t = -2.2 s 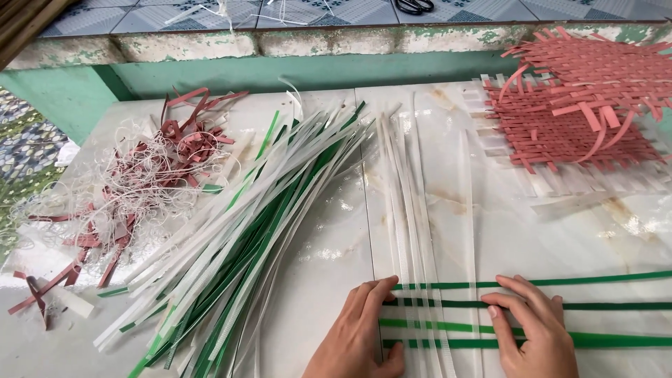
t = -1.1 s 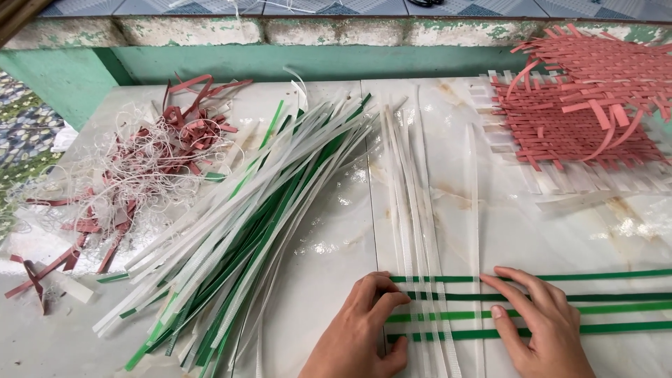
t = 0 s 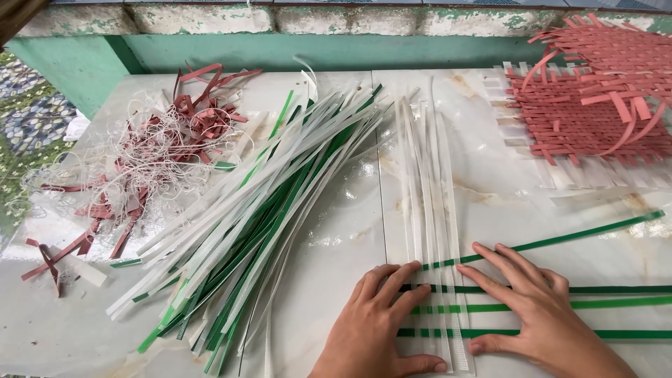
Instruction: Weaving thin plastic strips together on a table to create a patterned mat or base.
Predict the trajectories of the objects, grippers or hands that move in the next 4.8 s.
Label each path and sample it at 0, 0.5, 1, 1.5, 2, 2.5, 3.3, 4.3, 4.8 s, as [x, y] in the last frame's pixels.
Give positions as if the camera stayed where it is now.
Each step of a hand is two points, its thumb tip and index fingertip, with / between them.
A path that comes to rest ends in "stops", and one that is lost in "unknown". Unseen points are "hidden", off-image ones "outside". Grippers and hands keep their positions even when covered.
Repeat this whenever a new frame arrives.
green plastic strip: [541, 243] [542, 241] [542, 241] [552, 267] [558, 259] [552, 260] [552, 260] [520, 241] [522, 251]
left hand: [446, 369]/[429, 288] [461, 349]/[429, 293] [466, 341]/[428, 290] [467, 347]/[427, 291] [467, 349]/[430, 295] [470, 351]/[432, 294] [402, 319]/[403, 256] [422, 318]/[409, 255] [409, 311]/[412, 282]
right hand: [465, 343]/[456, 266] [467, 345]/[452, 267] [459, 339]/[458, 260] [464, 337]/[484, 259] [460, 348]/[457, 264] [464, 349]/[464, 260] [503, 346]/[525, 263] [483, 314]/[496, 254] [487, 321]/[502, 253]

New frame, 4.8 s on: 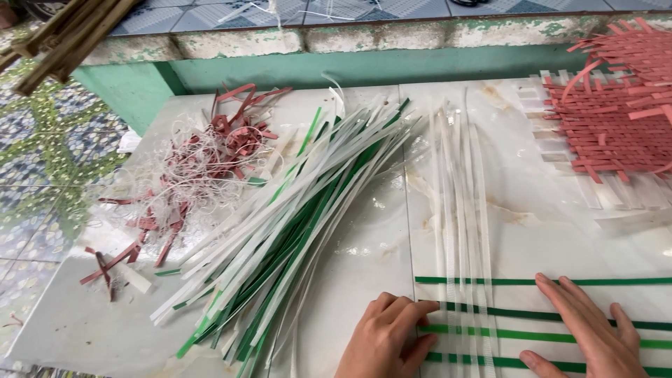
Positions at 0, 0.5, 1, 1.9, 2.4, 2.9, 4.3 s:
green plastic strip: [556, 281] [531, 284] [529, 285] [603, 280] stops
left hand: [435, 336]/[437, 306] [432, 340]/[431, 319] [432, 358]/[437, 326] [463, 367]/[440, 300] outside/[456, 297] outside/[453, 283] outside/[462, 288]
right hand: [521, 349]/[537, 277] [525, 323]/[542, 274] [530, 323]/[540, 274] [534, 352]/[535, 329] [535, 359]/[525, 299] [544, 366]/[523, 286] [528, 346]/[521, 278]

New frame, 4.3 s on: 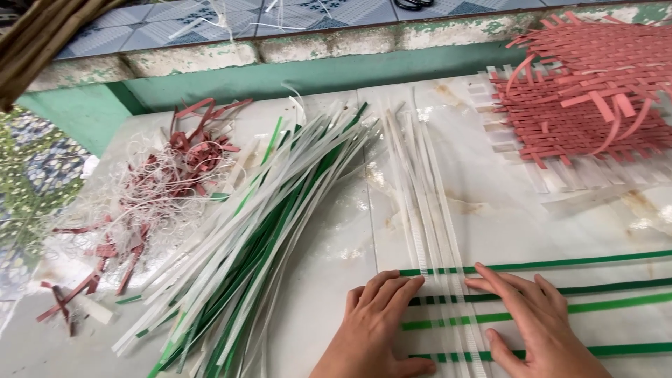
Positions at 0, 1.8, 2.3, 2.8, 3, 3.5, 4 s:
translucent white plastic strip: hidden [507, 238] [561, 224] [637, 205] [605, 136] [520, 115] [494, 120]
right hand: [489, 327]/[476, 263] [499, 365]/[498, 349] unknown

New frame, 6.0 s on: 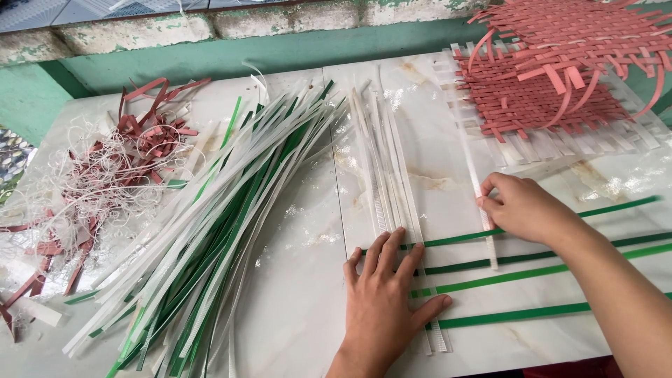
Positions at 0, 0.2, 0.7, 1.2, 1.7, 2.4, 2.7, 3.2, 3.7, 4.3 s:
translucent white plastic strip: [469, 168] [484, 131] [547, 120] [527, 119] [530, 120] [465, 188] [465, 188] [469, 193] [480, 205] [476, 230]
left hand: [449, 298]/[421, 249] [448, 298]/[420, 251] [448, 298]/[420, 250] [449, 298]/[421, 250] [436, 283]/[420, 250] stops
right hand: [481, 201]/[483, 205] [479, 198]/[486, 209] [501, 205]/[500, 207] [497, 206]/[498, 212] [501, 209]/[500, 211] [505, 219]/[514, 221] [541, 290]/[548, 298] [523, 290]/[532, 306] [537, 311]/[545, 337] [533, 339]/[525, 320]

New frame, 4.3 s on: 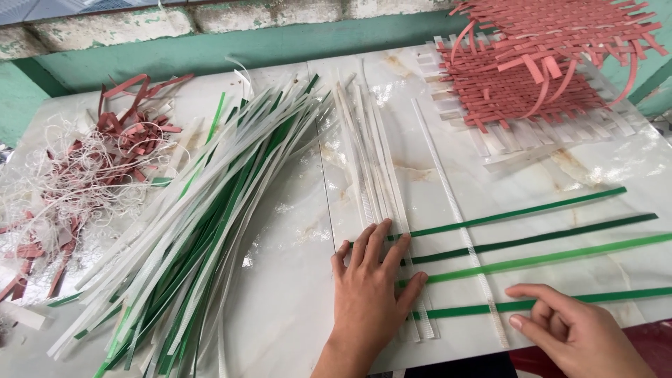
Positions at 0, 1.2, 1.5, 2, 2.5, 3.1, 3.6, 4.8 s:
translucent white plastic strip: [459, 216] [459, 216] [459, 216] [459, 216] [459, 216] [459, 216] [439, 217] [412, 217]
green plastic strip: [523, 306] [527, 301] [528, 297] [529, 291] [530, 295] [523, 294] stops
left hand: [423, 273]/[407, 240] [397, 245]/[408, 238] [397, 245]/[406, 243] [408, 260]/[408, 246] [446, 305]/[404, 246] stops
right hand: [519, 322]/[511, 303] [510, 313]/[512, 305] [511, 309]/[511, 303] [506, 305]/[508, 298] [519, 309]/[522, 290] [551, 287]/[557, 267] [450, 244]/[461, 253] [426, 266]/[416, 237]

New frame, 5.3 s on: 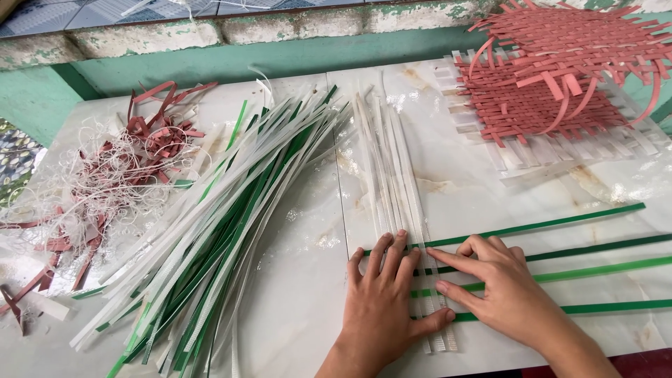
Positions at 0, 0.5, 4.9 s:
left hand: [453, 315]/[417, 255] [457, 318]/[417, 255] [454, 295]/[413, 248]
right hand: [440, 288]/[427, 251] [442, 302]/[426, 252] unknown

